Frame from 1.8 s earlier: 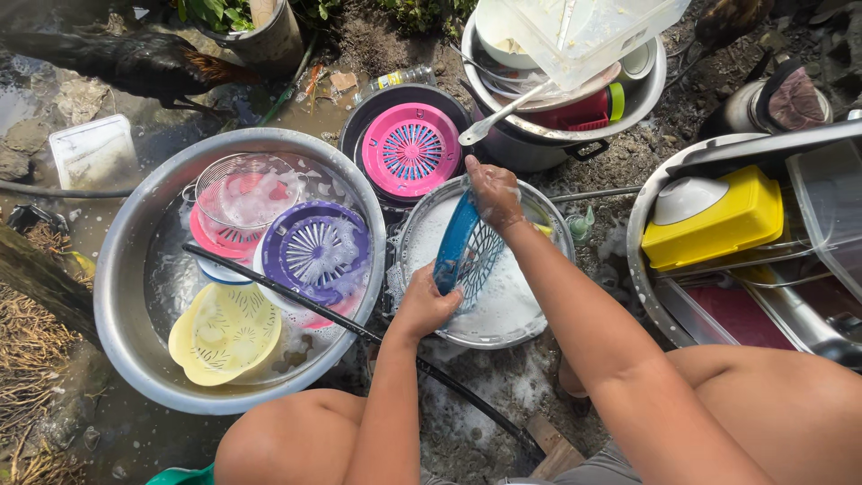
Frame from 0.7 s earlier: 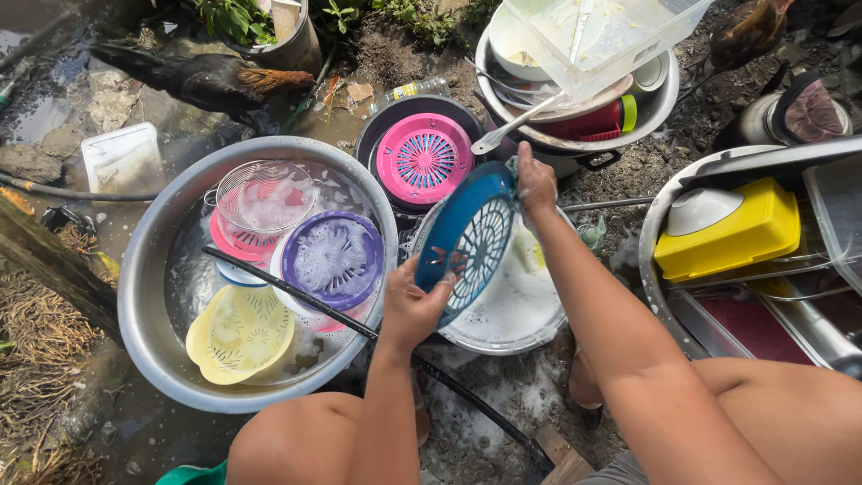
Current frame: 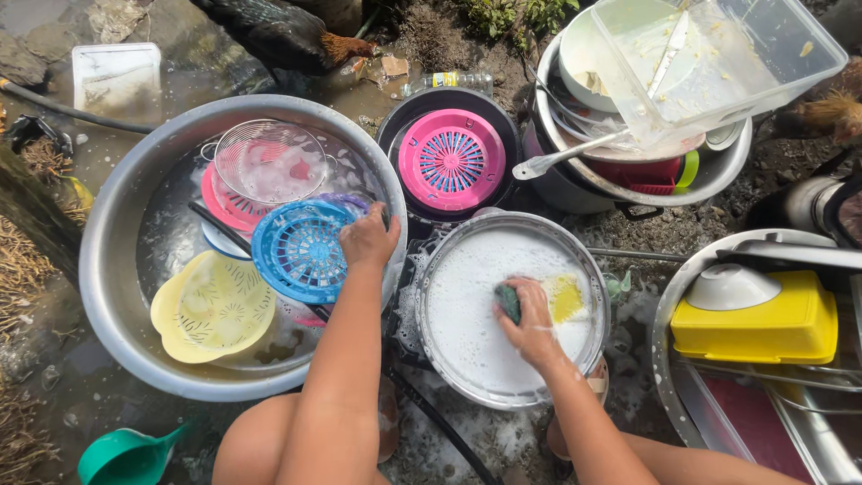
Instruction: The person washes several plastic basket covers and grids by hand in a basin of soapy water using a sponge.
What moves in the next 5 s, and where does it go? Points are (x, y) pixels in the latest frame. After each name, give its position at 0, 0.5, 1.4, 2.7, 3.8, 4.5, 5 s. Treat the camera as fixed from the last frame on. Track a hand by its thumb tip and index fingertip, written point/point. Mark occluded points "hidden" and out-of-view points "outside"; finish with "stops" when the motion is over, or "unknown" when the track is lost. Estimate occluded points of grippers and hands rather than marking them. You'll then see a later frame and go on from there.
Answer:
magenta plastic basket plate: (450, 160) (450, 160) (413, 163) (467, 288) (465, 287) (478, 281) (463, 293)
dark green scouring pad: (508, 300) (511, 284) (517, 259) (492, 251) (446, 275) (515, 247) (490, 254)
left hand: (392, 224)/(380, 214) (410, 165)/(400, 154) (397, 202)/(356, 159) (439, 276)/(445, 261) (455, 305)/(459, 302) (453, 306)/(454, 265) (449, 293)/(423, 261)
right hand: (496, 308)/(505, 282) (520, 354)/(521, 344) (518, 262)/(535, 253) (480, 260)/(499, 234) (450, 306)/(452, 270) (528, 227)/(522, 211) (481, 281)/(505, 258)

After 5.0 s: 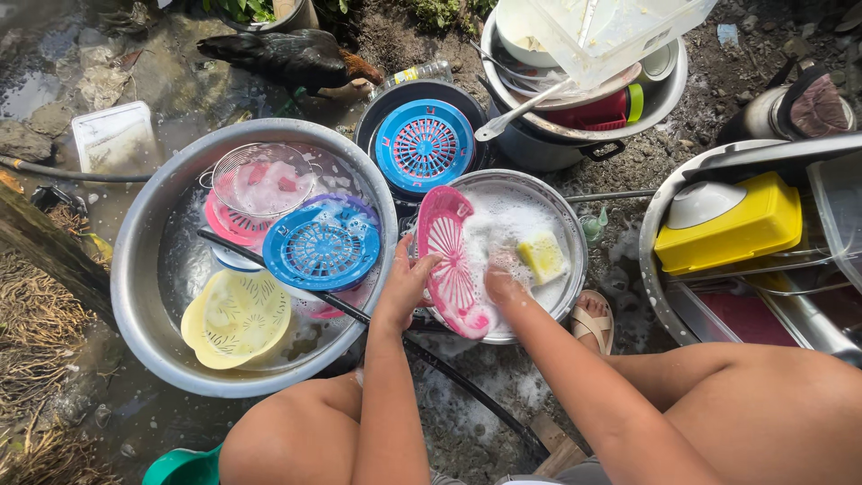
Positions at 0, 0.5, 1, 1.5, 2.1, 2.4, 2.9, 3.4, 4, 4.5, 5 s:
magenta plastic basket plate: (451, 263) (449, 263) (463, 252) (468, 242) (490, 275) (487, 275) (496, 269) (455, 229) (448, 262) (410, 268) (446, 250)
dark green scouring pad: (468, 222) (443, 233) (489, 190) (434, 198) hidden hidden hidden (535, 208) (488, 232) (426, 231) (491, 223)
left hand: (436, 261)/(410, 241) (428, 249)/(435, 244) (437, 275)/(437, 236) (442, 265)/(444, 238) (453, 288)/(461, 245) (446, 288)/(462, 251) (452, 290)/(463, 271) (407, 248)/(401, 235) (396, 244)/(384, 218) (376, 259)/(396, 240) (438, 265)/(424, 240)
right hand: (471, 254)/(488, 229) (453, 261)/(457, 226) (487, 195)/(521, 163) (433, 245)/(430, 213) (457, 178)/(459, 197) (437, 196)/(442, 203) (445, 154)/(457, 185) (553, 156)/(538, 181) (491, 242)/(485, 220) (439, 263)/(427, 219) (493, 249)/(499, 219)

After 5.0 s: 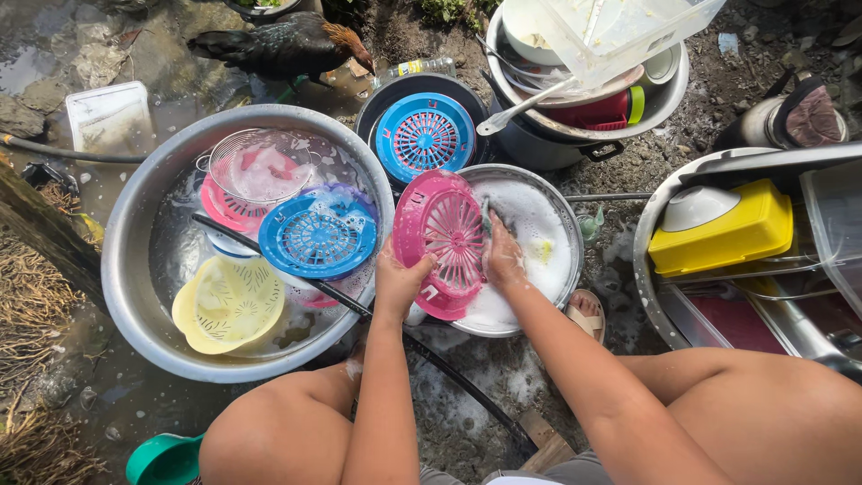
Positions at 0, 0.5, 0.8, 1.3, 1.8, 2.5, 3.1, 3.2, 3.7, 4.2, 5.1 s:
magenta plastic basket plate: (442, 244) (452, 244) (460, 241) (481, 239) (478, 265) (470, 208) (344, 204) (315, 221) stops
blue plastic basket plate: (424, 137) (424, 137) (424, 137) (424, 137) (424, 137) (424, 137) (424, 137) (424, 137) (424, 137) (413, 133) (437, 258)
dark green scouring pad: (486, 218) (454, 187) (451, 210) hidden hidden (525, 201) (504, 217) (496, 234) (457, 267) hidden hidden
left hand: (433, 256)/(420, 232) (454, 271)/(447, 228) (453, 278)/(449, 228) (465, 283)/(465, 251) (473, 282)/(473, 251) (463, 255)/(461, 234) (372, 233)/(374, 207) (346, 232)/(347, 214) (382, 170)/(375, 167) (380, 153)/(368, 152) (425, 260)/(423, 241)
right hand: (488, 244)/(495, 214) (450, 200)/(441, 172) (460, 218)/(451, 189) (481, 151)/(485, 183) (460, 180)/(468, 206) (515, 194)/(519, 168) (512, 204)/(506, 188) (508, 218)/(498, 206) (461, 284)/(457, 251) (473, 299)/(479, 292) (453, 264)/(463, 241)

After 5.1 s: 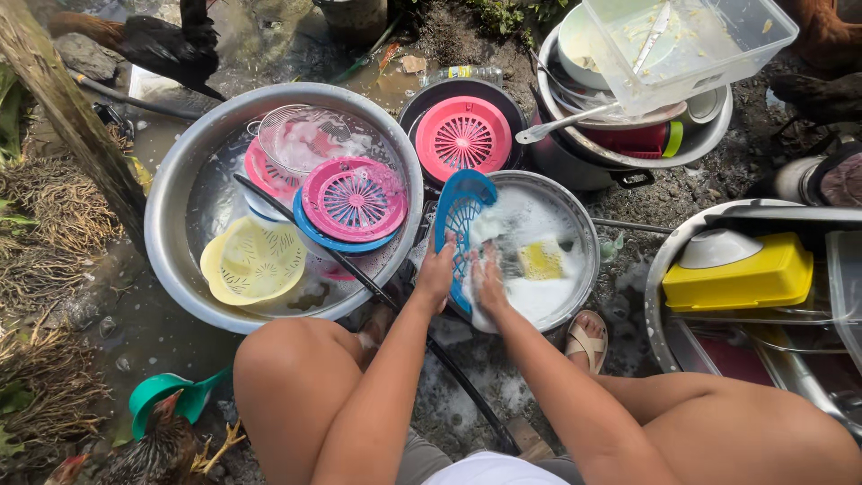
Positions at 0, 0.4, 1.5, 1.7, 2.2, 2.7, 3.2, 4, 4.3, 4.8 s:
blue plastic basket plate: (463, 240) (486, 246) (517, 273) (510, 249) (470, 223) (467, 235) (469, 234) (513, 202) (466, 217) (482, 223)
dark green scouring pad: hidden (499, 192) hidden hidden (520, 203) (456, 203) (484, 238) (608, 226) (517, 205) (468, 197)
left hand: (451, 243)/(452, 228) (469, 264)/(471, 241) (473, 252)/(489, 237) (472, 253)/(481, 234) (445, 229)/(450, 194) (451, 219)/(454, 209) (439, 216)/(450, 216) (456, 208)/(457, 197) (463, 228)/(464, 207) (451, 215)/(461, 204)
right hand: (474, 255)/(487, 236) (485, 206)/(499, 178) (460, 184)/(469, 205) (493, 149)/(496, 154) (510, 201)/(527, 192) (452, 230)/(457, 200) (477, 253)/(491, 228) (600, 209)/(585, 218) (502, 239)/(517, 206) (465, 224)/(467, 192)

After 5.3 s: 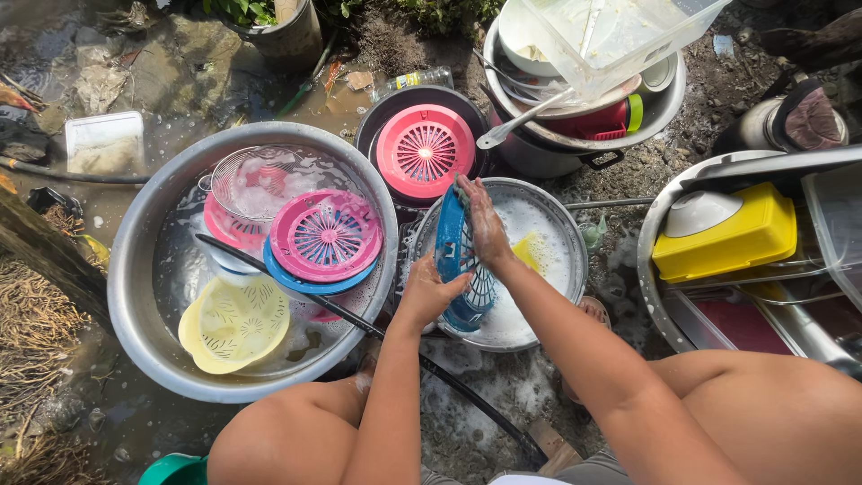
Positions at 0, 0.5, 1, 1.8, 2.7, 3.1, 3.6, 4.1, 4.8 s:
blue plastic basket plate: (463, 259) (476, 263) (480, 250) (454, 240) (311, 236) stops
dark green scouring pad: (461, 191) hidden hidden (453, 256) (471, 262) (480, 277) (491, 294) (486, 300) (477, 291)
left hand: (472, 274)/(464, 247) (474, 274)/(467, 261) (470, 273)/(473, 258) (442, 251)/(443, 240) (377, 230)/(366, 221) (387, 187)/(376, 175) (383, 177)/(372, 172) (378, 178)/(360, 176) (383, 179)/(369, 177)
right hand: (470, 200)/(453, 180) (459, 178)/(469, 197) (450, 212)/(465, 227) (449, 288)/(461, 252) (476, 279)/(474, 251) (499, 316)/(505, 310) (493, 308)/(490, 283) (486, 311)/(486, 295) (485, 305)/(481, 279)

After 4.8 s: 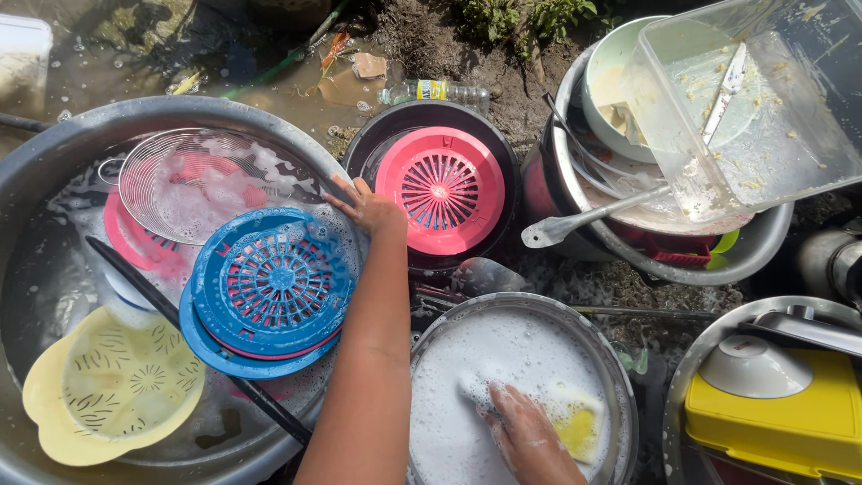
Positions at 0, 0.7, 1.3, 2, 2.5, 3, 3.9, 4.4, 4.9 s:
coral pink plastic basket plate: (439, 190) (409, 196) (423, 212) (430, 192) (403, 317) outside (470, 456) (477, 443) (475, 411)
dark green scouring pad: (485, 396) (489, 390) (483, 384) (473, 373) (459, 384) (491, 350) (504, 358) (501, 353) (499, 333)
left hand: (390, 208)/(373, 200) (377, 180)/(362, 162) (366, 206)/(357, 201) (416, 245)/(423, 240) (356, 230)/(359, 240) (412, 424)/(438, 411) (407, 393)/(394, 370) (417, 390)/(394, 382) (464, 384)/(438, 354)
right hand: (493, 419)/(492, 379) (497, 415)/(492, 361) (498, 410)/(490, 360) (485, 396)/(474, 349) (469, 388)/(459, 382) (501, 372)/(511, 336) (511, 386)/(516, 355) (499, 386)/(513, 347) (490, 348)/(506, 317)

